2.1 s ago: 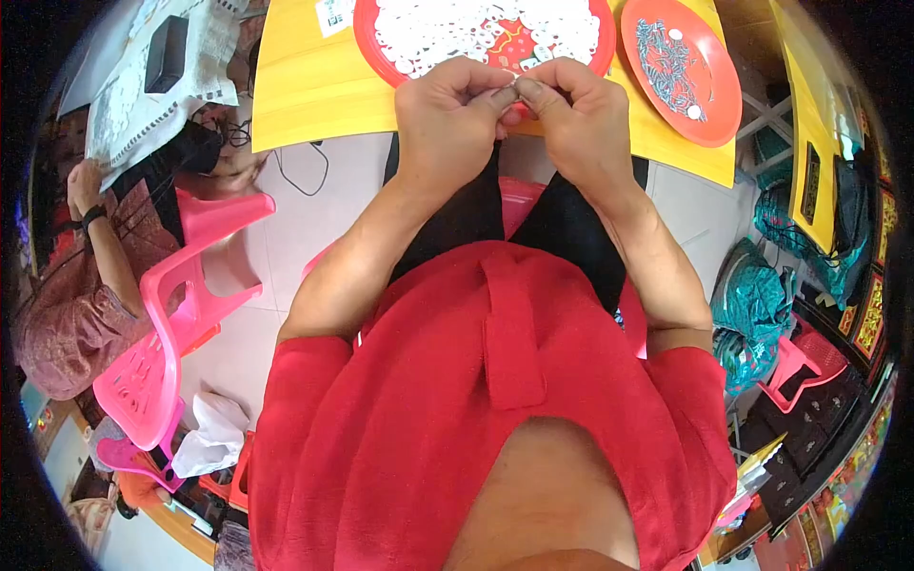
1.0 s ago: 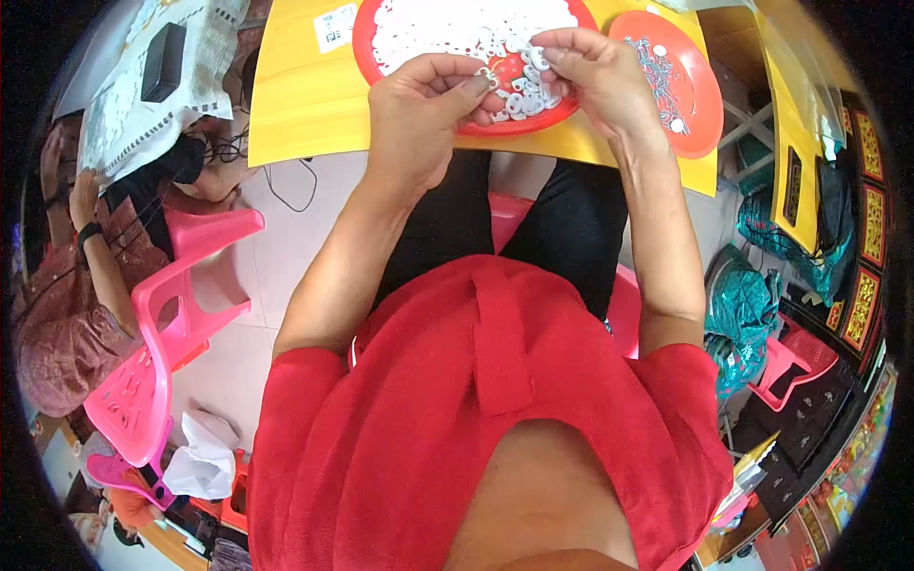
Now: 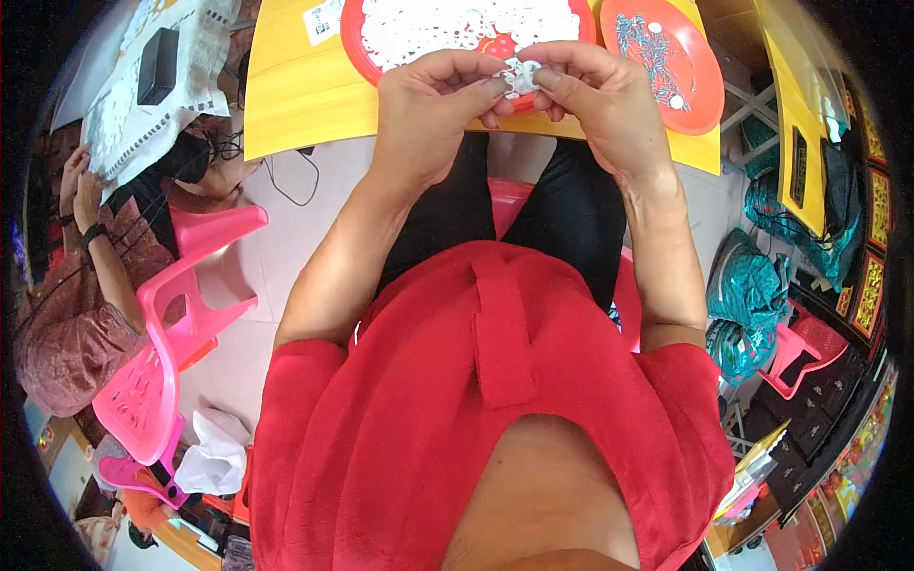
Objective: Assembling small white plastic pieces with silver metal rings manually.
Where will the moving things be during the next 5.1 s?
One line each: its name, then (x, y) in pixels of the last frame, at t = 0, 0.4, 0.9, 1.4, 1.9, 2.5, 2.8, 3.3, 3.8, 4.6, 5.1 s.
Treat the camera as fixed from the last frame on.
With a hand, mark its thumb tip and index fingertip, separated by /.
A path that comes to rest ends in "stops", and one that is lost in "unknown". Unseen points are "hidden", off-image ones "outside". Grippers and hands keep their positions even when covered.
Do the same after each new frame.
small white plastic insert with ring holes: (510, 79) (513, 80) (516, 81) (517, 90) (516, 96) (521, 93) (521, 107) (516, 103) (522, 90) (513, 77) outside
small white oval plastic housing: (526, 76) (522, 79) (520, 81) (524, 91) (519, 97) (525, 92) (524, 108) (519, 104) (525, 91) (515, 77) outside
left hand: (503, 82)/(507, 66) (509, 87)/(514, 73) (507, 88)/(512, 63) (517, 99)/(531, 69) (521, 100)/(529, 79) (514, 94)/(530, 63) (523, 113)/(532, 87) (517, 106)/(523, 84) (526, 94)/(536, 70) (503, 76)/(525, 53) (490, 93)/(497, 59)
right hand: (540, 75)/(523, 57) (532, 81)/(518, 58) (535, 77)/(524, 73) (541, 86)/(534, 83) (532, 89)/(524, 90) (543, 90)/(535, 87) (537, 98)/(535, 100) (527, 89)/(526, 96) (546, 80)/(532, 77) (539, 81)/(526, 66) outside

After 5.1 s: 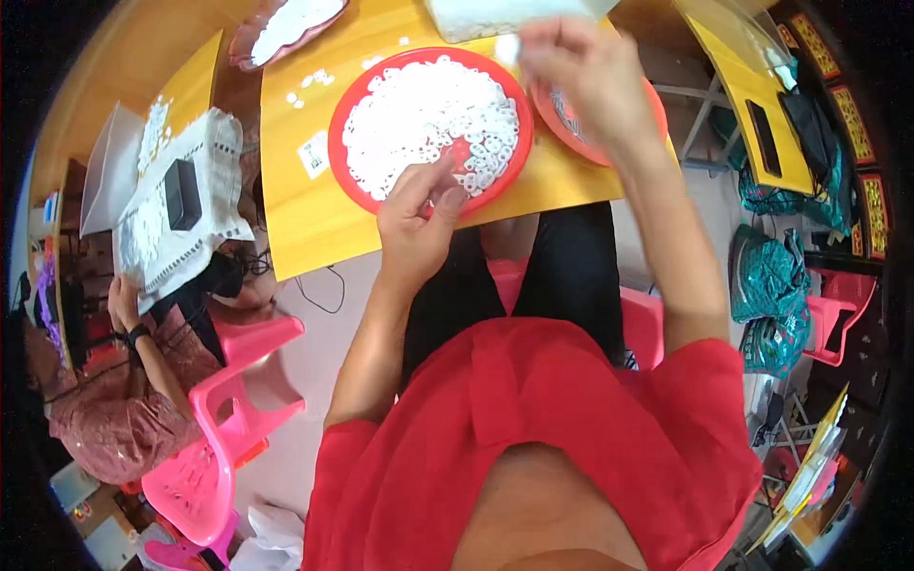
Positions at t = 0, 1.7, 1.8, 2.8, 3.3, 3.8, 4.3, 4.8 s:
small white plastic insert with ring holes: hidden hidden hidden hidden (463, 154) (442, 160) (468, 182) (473, 186)
tiny silver metal spring: hidden hidden hidden hidden (605, 104) (537, 126) (476, 176) (479, 175)
left hand: (458, 191)/(456, 161) (451, 153)/(446, 139) (454, 149)/(449, 135) (471, 158)/(476, 152) (461, 156)/(464, 146) (430, 170)/(437, 152) (464, 187)/(468, 169) (469, 191)/(472, 173)
right hand: (529, 52)/(521, 47) (609, 100)/(610, 99) (614, 103)/(616, 101) (624, 104)/(618, 105) (618, 100)/(616, 101) (550, 124)/(539, 122) (490, 169)/(476, 174) (492, 173)/(480, 177)

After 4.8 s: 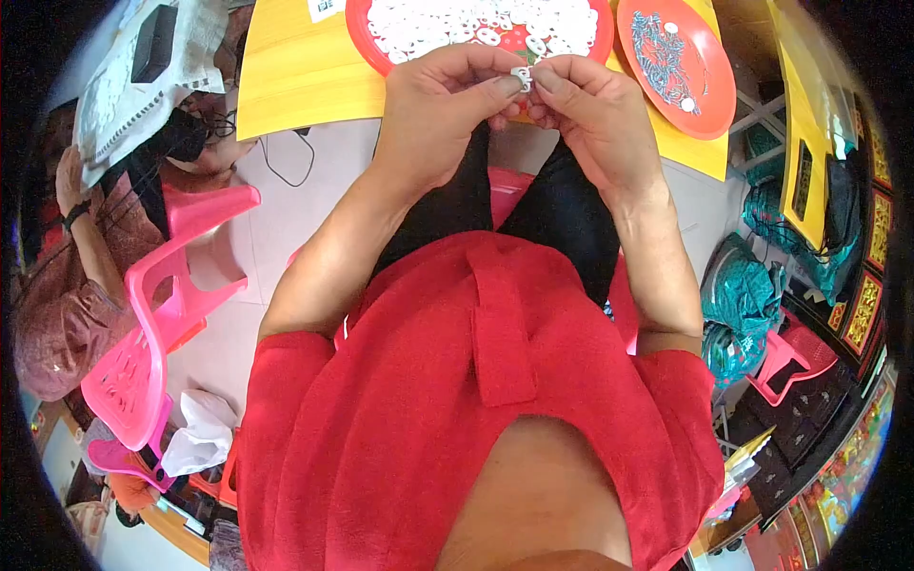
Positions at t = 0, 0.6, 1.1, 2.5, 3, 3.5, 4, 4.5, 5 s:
small white plastic insert with ring holes: (521, 79) (521, 85) (511, 79) (506, 68) (507, 68) (509, 69) (516, 73) (518, 77) (520, 82)
small white oval plastic housing: hidden hidden hidden (537, 48) (521, 54) (526, 76) (545, 73) (542, 73) (530, 81)
tiny silver metal spring: (533, 70) (524, 81) (513, 77) hidden hidden hidden hidden hidden hidden
left hand: (515, 82)/(525, 64) (515, 88)/(522, 76) (510, 82)/(516, 72) (492, 64)/(499, 47) (503, 78)/(507, 58) (502, 77)/(508, 61) (505, 77)/(512, 61) (508, 84)/(514, 67) (517, 88)/(522, 73)
right hand: (551, 74)/(531, 73) (535, 81)/(528, 84) (527, 78)/(519, 75) (549, 46)/(529, 35) (538, 55)/(527, 38) (543, 79)/(534, 72) (557, 80)/(540, 56) (557, 80)/(540, 52) (543, 88)/(530, 63)

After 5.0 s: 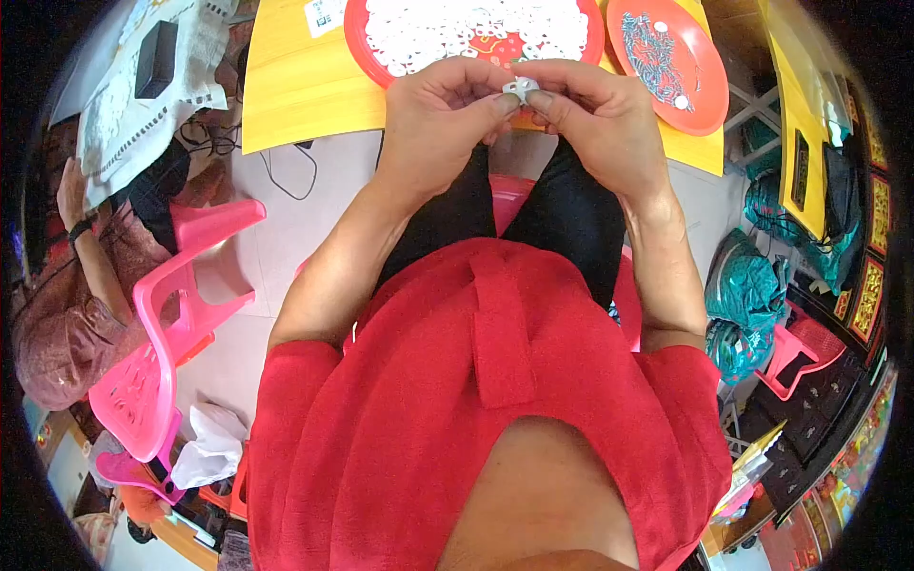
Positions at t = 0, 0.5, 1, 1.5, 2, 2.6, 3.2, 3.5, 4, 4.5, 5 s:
small white plastic insert with ring holes: (516, 90) (522, 92) (520, 109) (518, 86) (514, 90) (512, 87) (511, 101) (510, 107) (509, 95) (518, 82) (505, 73)
small white oval plastic housing: (526, 89) (526, 91) (523, 109) (518, 86) (516, 90) (513, 87) (512, 101) (511, 107) (509, 95) (519, 82) (507, 73)
left hand: (513, 97)/(517, 82) (520, 93)/(528, 66) (532, 124)/(543, 83) (494, 84)/(524, 53) (494, 84)/(522, 59) (484, 75)/(521, 56) (494, 84)/(525, 65) (495, 91)/(529, 71) (483, 74)/(526, 62) (492, 75)/(522, 65) (506, 90)/(504, 66)
right hand: (538, 95)/(524, 71) (542, 88)/(530, 79) (537, 106)/(529, 104) (544, 82)/(523, 72) (538, 92)/(518, 80) (538, 89)/(518, 77) (534, 103)/(516, 88) (530, 106)/(512, 94) (532, 95)/(516, 84) (539, 87)/(524, 71) (529, 80)/(512, 61)

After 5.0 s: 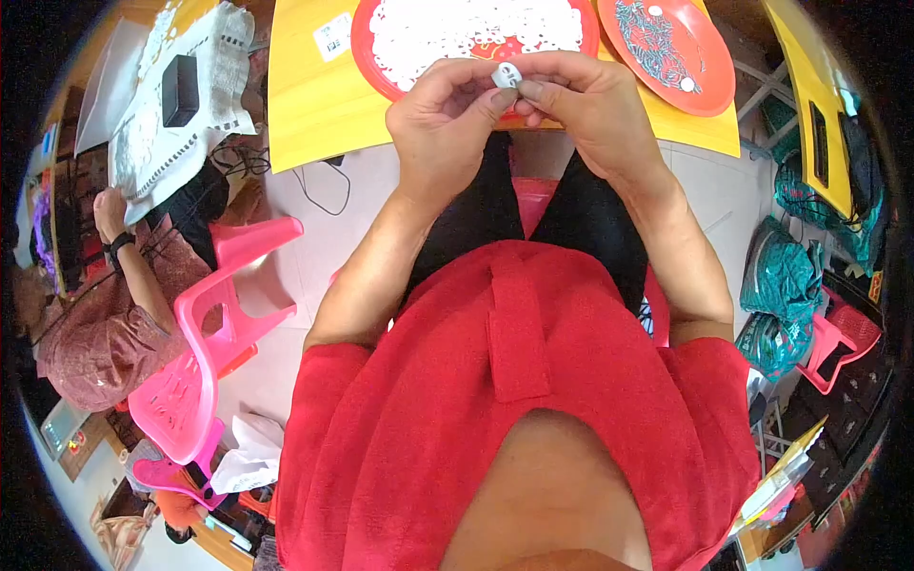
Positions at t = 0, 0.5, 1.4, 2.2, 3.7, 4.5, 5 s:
small white plastic insert with ring holes: (506, 77) (508, 79) (517, 75) (545, 48) hidden hidden hidden
small white oval plastic housing: (507, 77) (509, 79) (519, 74) (545, 48) hidden hidden hidden
tiny silver metal spring: hidden hidden hidden hidden hidden (599, 50) (573, 74)
left hand: (509, 93)/(503, 71) (505, 91)/(501, 76) (498, 83)/(502, 65) (503, 96)/(505, 84) (456, 75)/(458, 60) (469, 37)/(475, 28) (476, 52)/(483, 40)
right hand: (529, 81)/(511, 66) (526, 86)/(510, 66) (538, 74)/(524, 58) (564, 50)/(552, 36) (699, 47)/(697, 38) (610, 53)/(599, 48) (581, 77)/(573, 75)

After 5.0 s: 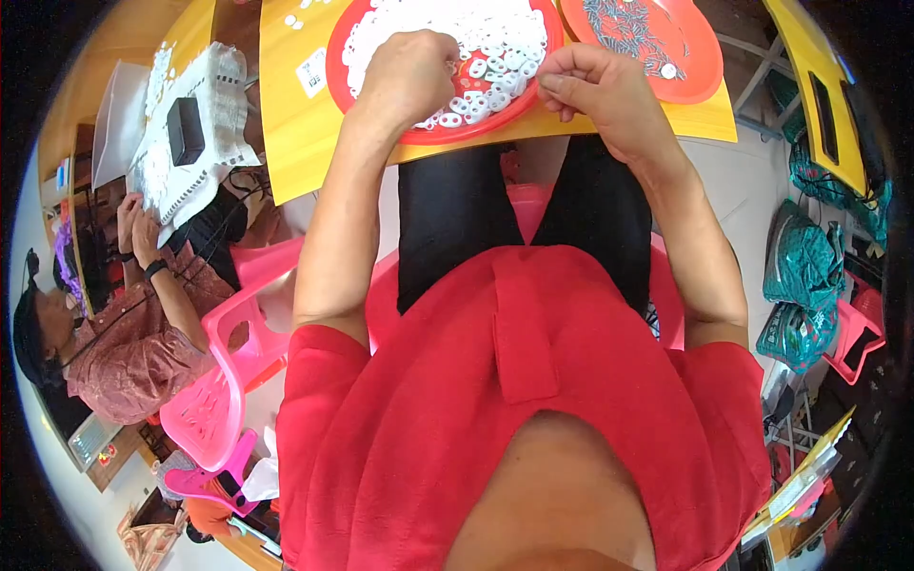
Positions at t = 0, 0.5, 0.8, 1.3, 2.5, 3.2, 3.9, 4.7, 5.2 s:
small white plastic insert with ring holes: hidden (479, 97) (494, 103) (497, 109) (472, 112) (460, 107) (464, 106) stops
tiny silver metal spring: (540, 79) (506, 88) (500, 94) (503, 99) hidden hidden hidden hidden hidden
left hand: (447, 68)/(453, 55) (471, 92)/(477, 81) (489, 105)/(494, 89) (496, 111)/(498, 95) (469, 110)/(466, 97) (459, 111)/(456, 96) (461, 111)/(460, 95) stops
right hand: (547, 80)/(540, 79) (521, 90)/(508, 85) (517, 93)/(504, 90) (518, 97)/(509, 98) (618, 32)/(617, 36) (660, 59)/(661, 45) (696, 74)/(695, 67) (707, 62)/(699, 61) (688, 49)/(703, 55)

